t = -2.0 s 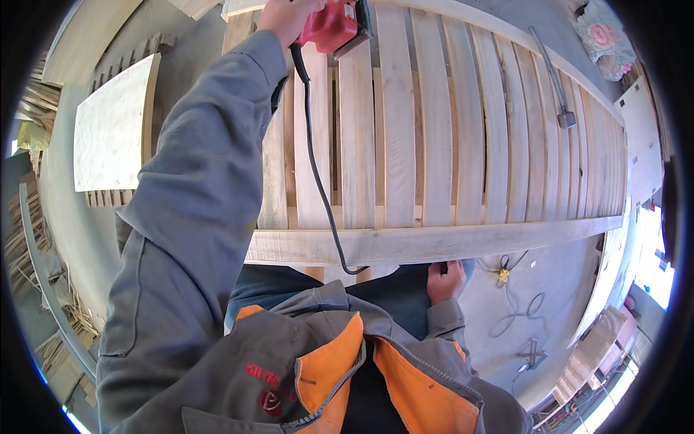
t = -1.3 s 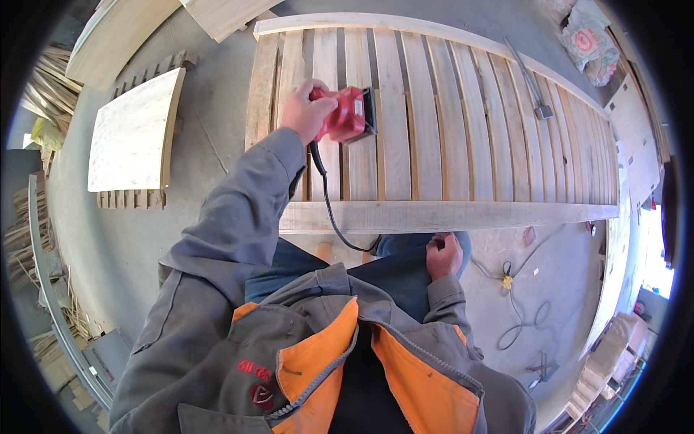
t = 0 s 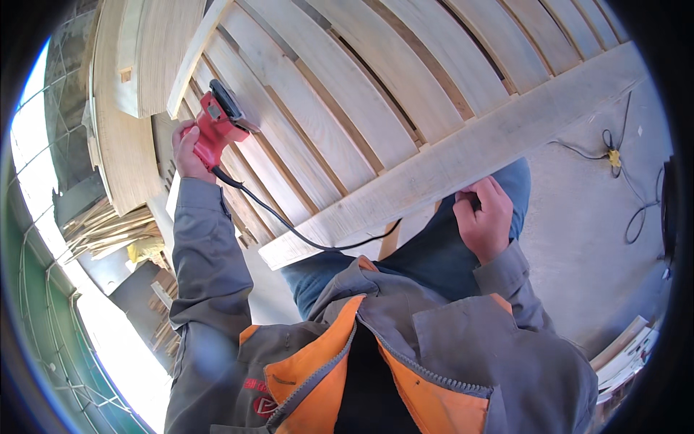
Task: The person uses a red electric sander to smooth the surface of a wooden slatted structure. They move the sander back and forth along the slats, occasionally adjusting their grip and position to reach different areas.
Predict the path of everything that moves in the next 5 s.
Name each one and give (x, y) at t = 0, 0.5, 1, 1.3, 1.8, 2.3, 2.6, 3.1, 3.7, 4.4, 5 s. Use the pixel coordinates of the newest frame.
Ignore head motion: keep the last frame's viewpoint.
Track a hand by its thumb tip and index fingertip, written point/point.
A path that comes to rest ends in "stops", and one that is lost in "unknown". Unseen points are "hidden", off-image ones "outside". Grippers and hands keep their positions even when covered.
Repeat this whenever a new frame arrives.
red electric sander: (220, 122) (204, 97) (203, 97) (206, 100) (194, 81) (195, 77) (205, 83) (220, 107) (242, 147) (272, 192) (227, 194)
left hand: (193, 129)/(190, 120) (174, 103)/(177, 97) (175, 105)/(178, 99) (179, 107)/(181, 100) (168, 85)/(172, 81) (170, 79)/(173, 74) (179, 88)/(181, 83) (195, 113)/(196, 106) (216, 155)/(215, 144) (244, 198)/(245, 183) (201, 208)/(201, 194)
right hand: (465, 196)/(464, 191) (467, 203)/(466, 197) (471, 201)/(469, 197) (471, 199)/(469, 195) (470, 200)/(469, 196) (472, 200)/(470, 194) (474, 195)/(471, 191) (472, 191)/(470, 185) (467, 186)/(468, 181) (465, 182)/(468, 176) (467, 176)/(468, 169)

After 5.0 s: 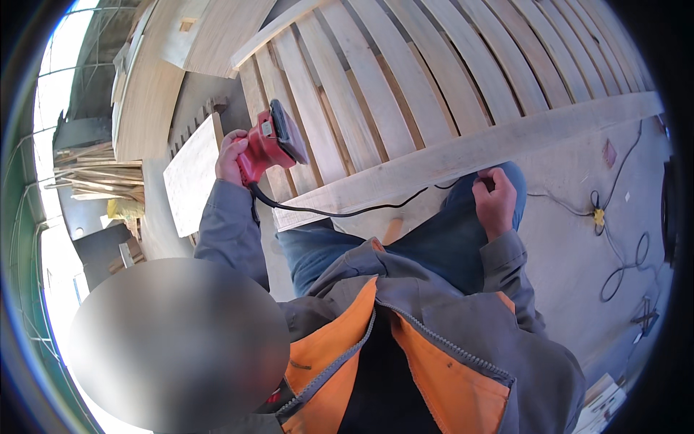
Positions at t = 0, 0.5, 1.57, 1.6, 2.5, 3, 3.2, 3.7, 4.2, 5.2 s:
red electric sander: (271, 142) (280, 156) (292, 151) (294, 151) (290, 134) (272, 85) (265, 70) (260, 52) (264, 54) (294, 126)
left hand: (243, 144)/(246, 133) (256, 156)/(258, 145) (272, 147)/(268, 136) (272, 147)/(268, 136) (270, 137)/(264, 126) (255, 81)/(251, 75) (249, 65)/(246, 60) (243, 43)/(243, 40) (245, 47)/(244, 43) (274, 122)/(270, 114)
right hand: (479, 181)/(481, 176) (482, 181)/(484, 175) (479, 182)/(481, 177) (479, 182)/(481, 177) (483, 184)/(482, 178) (486, 191)/(485, 184) (489, 194)/(488, 186) (490, 195)/(491, 185) (494, 194)/(494, 185) (485, 179)/(488, 175)

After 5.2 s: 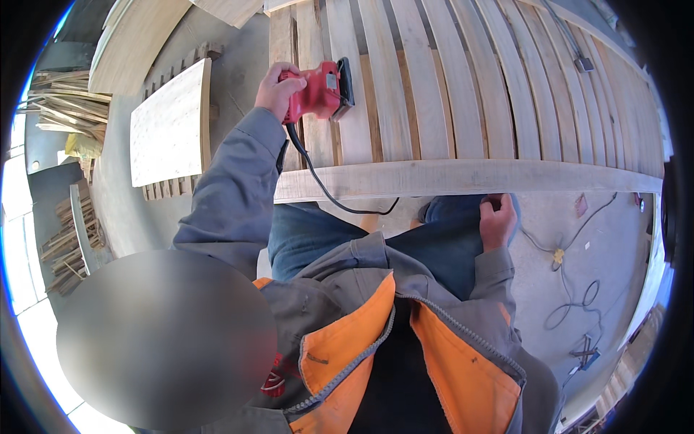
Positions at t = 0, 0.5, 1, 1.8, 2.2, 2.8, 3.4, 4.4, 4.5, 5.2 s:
red electric sander: (319, 92) (324, 130) (322, 116) (322, 107) (319, 48) (309, 27) (351, 102) (361, 128) (359, 127) (390, 101)
left hand: (301, 81)/(296, 71) (305, 123)/(301, 112) (304, 109)/(299, 98) (303, 101)/(298, 90) (301, 39)/(299, 32) (292, 22)/(280, 10) (381, 127)/(322, 92) (395, 211)/(385, 145) (394, 208)/(383, 144) (368, 192)/(360, 154)
right hand: (486, 199)/(489, 196) (484, 197)/(488, 191) (482, 198)/(487, 192) (482, 198)/(487, 195) (480, 204)/(485, 202) (478, 210)/(483, 203) (334, 159)/(377, 98) (370, 164)/(420, 109) (369, 163)/(421, 107) (398, 107)/(432, 79)

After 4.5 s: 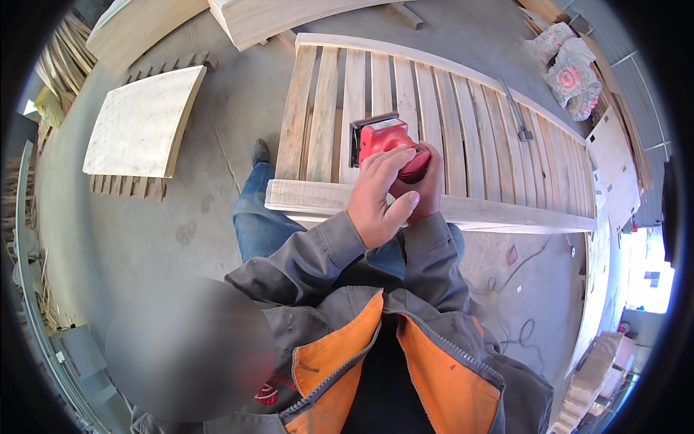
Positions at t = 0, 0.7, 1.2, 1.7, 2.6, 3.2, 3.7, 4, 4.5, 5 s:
red electric sander: (386, 144) (391, 140) (382, 144) (365, 153) (363, 157) (363, 143) (362, 145) (359, 150) (363, 140) (364, 90)
left hand: (411, 197)/(411, 153) (379, 194)/(384, 162) (308, 149)/(305, 130) (333, 145)/(333, 122) (347, 147)/(347, 123) (358, 151)/(362, 128) (352, 151)/(355, 129) (345, 146)/(348, 124) (290, 166)/(283, 149) (297, 169)/(291, 152)
right hand: (378, 176)/(421, 144) (399, 144)/(422, 131) (392, 137)/(405, 128) (375, 147)/(391, 137) (365, 151)/(388, 141) (373, 137)/(391, 130) (370, 139)/(389, 131) (368, 142)/(386, 135) (373, 136)/(387, 130) (372, 82)/(386, 79)

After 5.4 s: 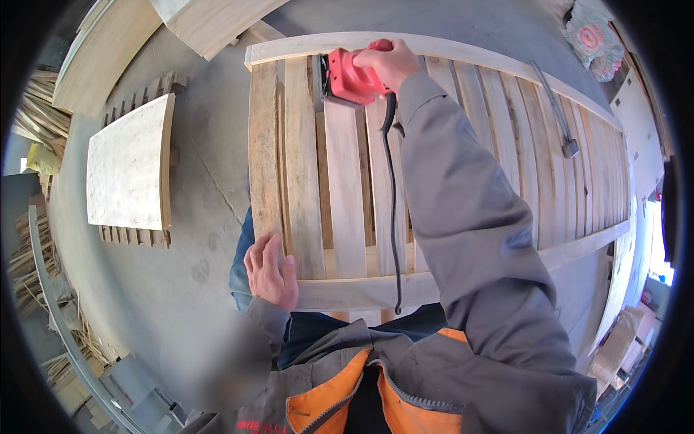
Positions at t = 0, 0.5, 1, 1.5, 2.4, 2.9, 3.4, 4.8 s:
red electric sander: (352, 75) (350, 56) (357, 97) (367, 162) (353, 56) (363, 142) (368, 241) (465, 200)
left hand: (288, 260)/(277, 237) (289, 263)/(277, 239) (291, 257)/(277, 235) (292, 254)/(278, 233) (291, 261)/(280, 237) (291, 251)/(279, 231) (287, 239)/(276, 221) (287, 247)/(276, 227)
right hand: (359, 60)/(377, 52) (354, 39)/(369, 37) (361, 85)/(381, 71) (376, 153)/(395, 131) (353, 40)/(371, 36) (368, 132)/(392, 113) (380, 240)/(401, 210) (473, 198)/(492, 172)

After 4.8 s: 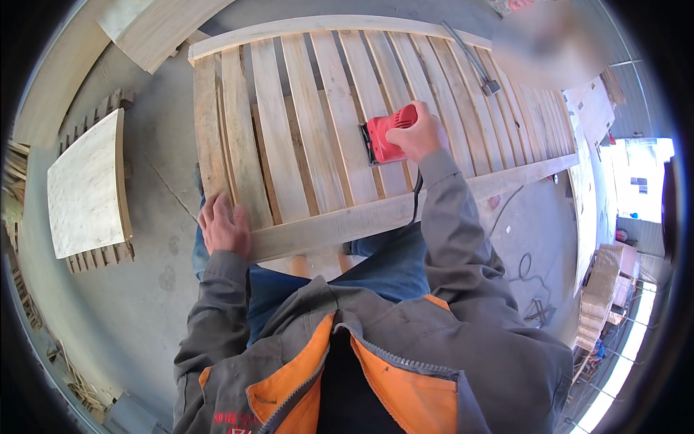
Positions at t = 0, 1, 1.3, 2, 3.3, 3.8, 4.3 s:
red electric sander: (387, 137) (367, 42) (375, 70) (381, 87) (382, 81) (404, 163) (359, 153)
right hand: (393, 131)/(408, 109) (365, 29)/(377, 24) (378, 58)/(387, 46) (386, 76)/(396, 64) (391, 69)/(398, 61) (411, 156)/(423, 132) (363, 151)/(379, 118)

